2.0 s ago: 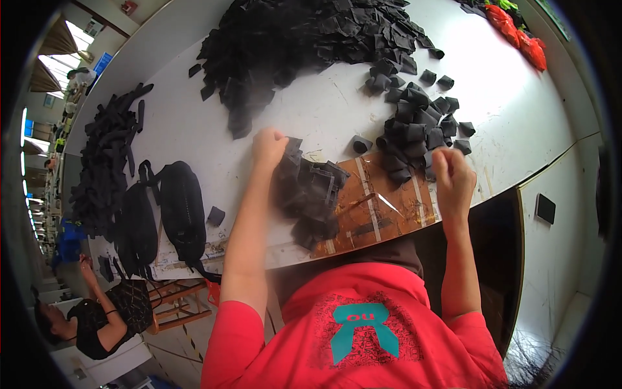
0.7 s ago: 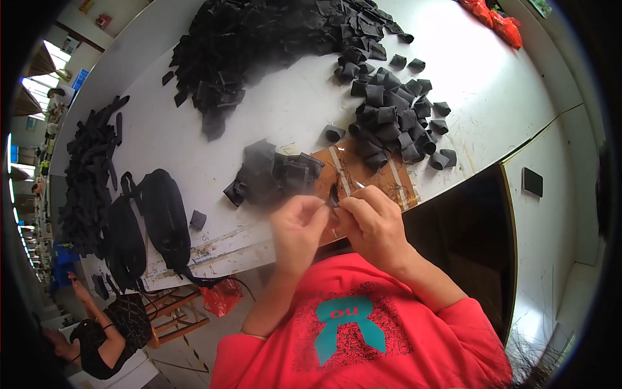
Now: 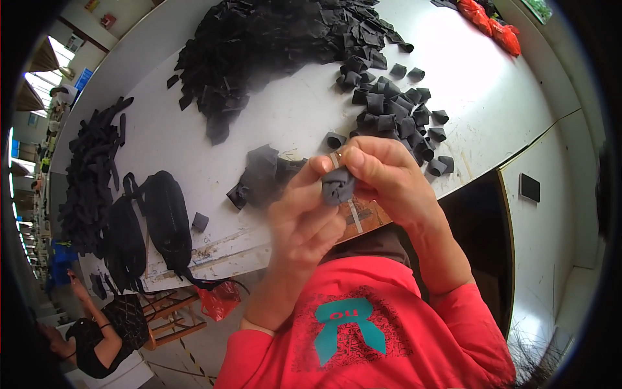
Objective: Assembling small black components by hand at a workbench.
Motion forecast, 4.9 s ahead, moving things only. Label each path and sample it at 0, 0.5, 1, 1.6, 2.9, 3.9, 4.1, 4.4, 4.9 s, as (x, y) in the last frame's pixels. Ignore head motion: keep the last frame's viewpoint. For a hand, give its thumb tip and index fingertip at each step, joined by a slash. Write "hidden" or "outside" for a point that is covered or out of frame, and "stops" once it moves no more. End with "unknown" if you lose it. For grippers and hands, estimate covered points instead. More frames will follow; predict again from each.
small black fabric sleeve: (337, 186) (348, 188) (322, 185) hidden hidden hidden hidden hidden hidden
small black fabric sleeve: hidden hidden hidden hidden (324, 229) (331, 223) (329, 215) (336, 218) (336, 185)
left hand: (315, 182)/(323, 167) (338, 184)/(340, 174) (287, 180)/(293, 178) (258, 138)/(248, 136) (304, 221)/(312, 224) (321, 220)/(321, 220) (319, 217)/(318, 213) (322, 221)/(320, 210) (318, 178)/(322, 168)
right hand: (345, 152)/(350, 181) (337, 209)/(353, 173) (341, 187)/(344, 175) (413, 124)/(416, 122) (337, 233)/(335, 221) (334, 220)/(337, 218) (336, 218)/(338, 212) (347, 215)/(347, 212) (342, 156)/(345, 182)

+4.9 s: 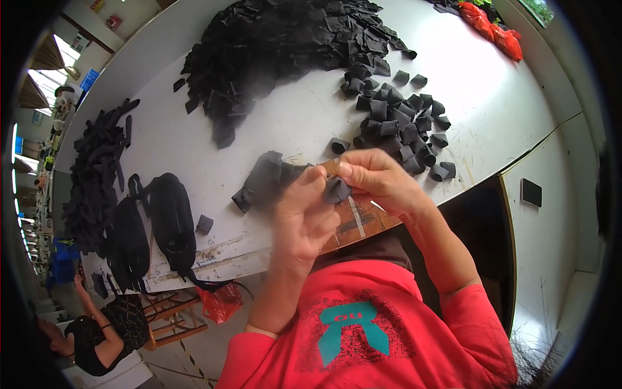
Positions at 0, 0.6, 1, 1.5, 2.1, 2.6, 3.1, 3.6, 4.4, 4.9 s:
small black fabric sleeve: (336, 190) (324, 184) (331, 190) hidden hidden hidden hidden hidden hidden hidden
small black fabric sleeve: hidden hidden hidden hidden hidden (281, 210) (320, 249) (317, 238) (334, 222) (339, 217)
left hand: (318, 183)/(323, 174) (291, 179)/(299, 173) (309, 190)/(310, 187) (261, 164)/(259, 166) (269, 172)/(262, 168) (286, 210)/(279, 198) (306, 242)/(309, 234) (309, 238)/(311, 230) (323, 214)/(323, 213) (333, 218)/(330, 208)
right hand: (341, 162)/(344, 187) (340, 199)/(347, 177) (350, 191)/(349, 185) (400, 161)/(392, 165) (301, 246)/(305, 240) (295, 224)/(299, 206) (325, 235)/(321, 231) (321, 227)/(328, 212) (340, 219)/(340, 212) (347, 209)/(348, 211)

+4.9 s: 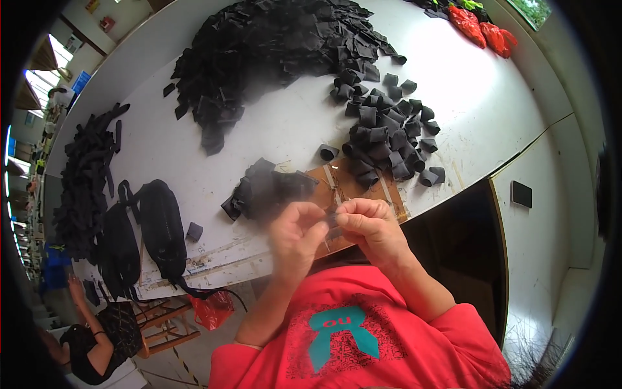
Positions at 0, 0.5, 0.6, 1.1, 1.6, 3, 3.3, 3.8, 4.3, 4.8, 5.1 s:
small black fabric sleeve: (331, 224) (333, 203) (333, 199) (319, 190) (326, 194) hidden hidden hidden hidden hidden hidden
small black fabric sleeve: (231, 208) (231, 208) (231, 208) (231, 208) (231, 208) (220, 203) (289, 224) (312, 230) (327, 227) (332, 202) (342, 197)
left hand: (325, 224)/(323, 214) (314, 195)/(318, 188) (320, 194)/(313, 172) (282, 187)/(292, 185) (332, 200)/(327, 180) (214, 210)/(209, 206) (276, 226)/(270, 214) (311, 233)/(312, 232) (325, 228)/(321, 218) (310, 192)/(316, 183) (334, 193)/(336, 183)
right hand: (340, 215)/(340, 218) (336, 182)/(340, 204) (338, 183)/(341, 200) (331, 205)/(340, 180) (341, 194)/(338, 186) (360, 211)/(360, 208) (298, 241)/(300, 229) (318, 246)/(319, 227) (338, 218)/(340, 220) (339, 178)/(339, 203) (338, 214)/(352, 176)

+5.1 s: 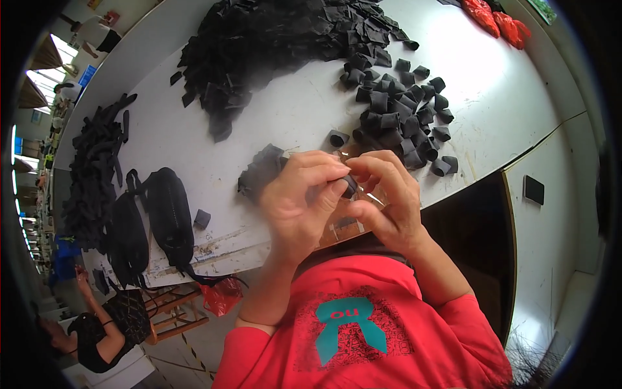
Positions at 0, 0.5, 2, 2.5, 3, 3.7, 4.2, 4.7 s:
small black fabric sleeve: (347, 187) (322, 187) hidden hidden hidden hidden hidden hidden
small black fabric sleeve: hidden hidden (283, 193) (298, 195) (298, 206) (322, 221) (332, 184) (340, 186)
left hand: (339, 183)/(341, 172) (296, 190)/(301, 185) (261, 186)/(248, 173) (257, 190)/(252, 186) (291, 203)/(292, 203) (317, 231)/(311, 221) (312, 176)/(316, 164) (324, 184)/(323, 175)
right hand: (343, 204)/(358, 165) (343, 190)/(345, 181) (292, 197)/(295, 194) (302, 204)/(304, 196) (302, 217)/(306, 200) (331, 219)/(333, 215) (335, 156)/(344, 180) (333, 207)/(347, 171)

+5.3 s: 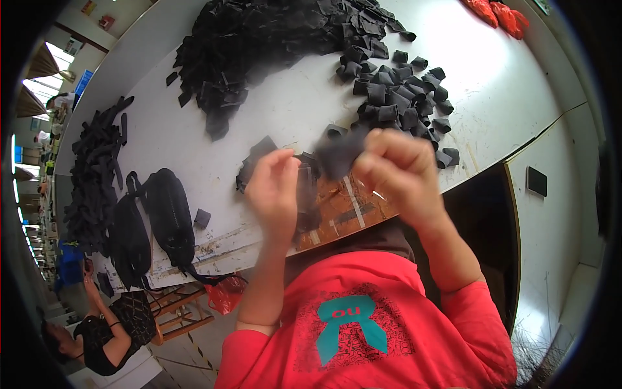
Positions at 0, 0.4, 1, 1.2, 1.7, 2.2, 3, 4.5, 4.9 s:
small black fabric sleeve: hidden hidden (294, 188) (296, 195) (305, 204) (315, 210) (325, 206) (338, 179) (328, 179)
left hand: (291, 163)/(292, 153) (312, 155)/(304, 154) (270, 182)/(266, 178) (285, 191)/(288, 191) (297, 198)/(297, 199) (313, 217)/(310, 219) (317, 209)/(309, 195) (322, 177)/(319, 170) (294, 185)/(301, 180)
right hand: (359, 163)/(365, 171) (376, 177)/(369, 179) (302, 202)/(315, 206) (311, 213)/(318, 212) (318, 223)/(323, 209) (325, 214)/(323, 205) (338, 203)/(339, 195) (332, 200)/(340, 162) (345, 189)/(340, 168)

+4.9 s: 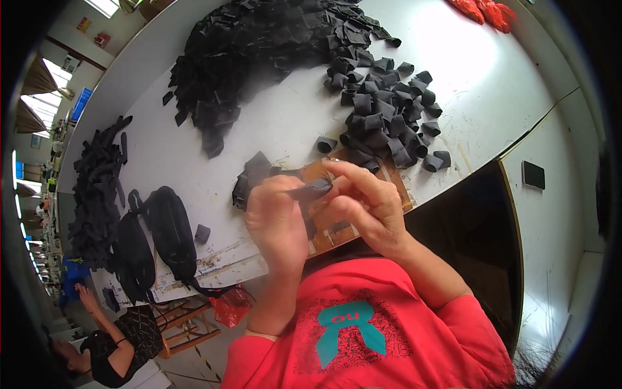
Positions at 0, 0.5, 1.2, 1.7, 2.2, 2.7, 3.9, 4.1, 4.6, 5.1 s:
small black fabric sleeve: hidden hidden (263, 158) (245, 153) stops
small black fabric sleeve: hidden hidden hidden hidden (284, 200) (294, 218) (320, 216) (324, 232) (322, 197) (320, 195)
left hand: (279, 198)/(285, 194) (280, 202)/(287, 195) (253, 161)/(243, 158) (237, 164)/(233, 165) (271, 201)/(268, 199) (288, 211)/(289, 209) (309, 214)/(308, 207) (306, 227)/(301, 212) (303, 191)/(305, 182) (311, 181)/(316, 179)
right hand: (328, 199)/(323, 180) (326, 194)/(326, 186) (397, 110)/(400, 110) (323, 222)/(324, 214) (288, 206)/(295, 205) (298, 224)/(303, 208) (328, 211)/(333, 222) (326, 205)/(332, 221) (329, 174)/(332, 194) (327, 178)/(334, 197)

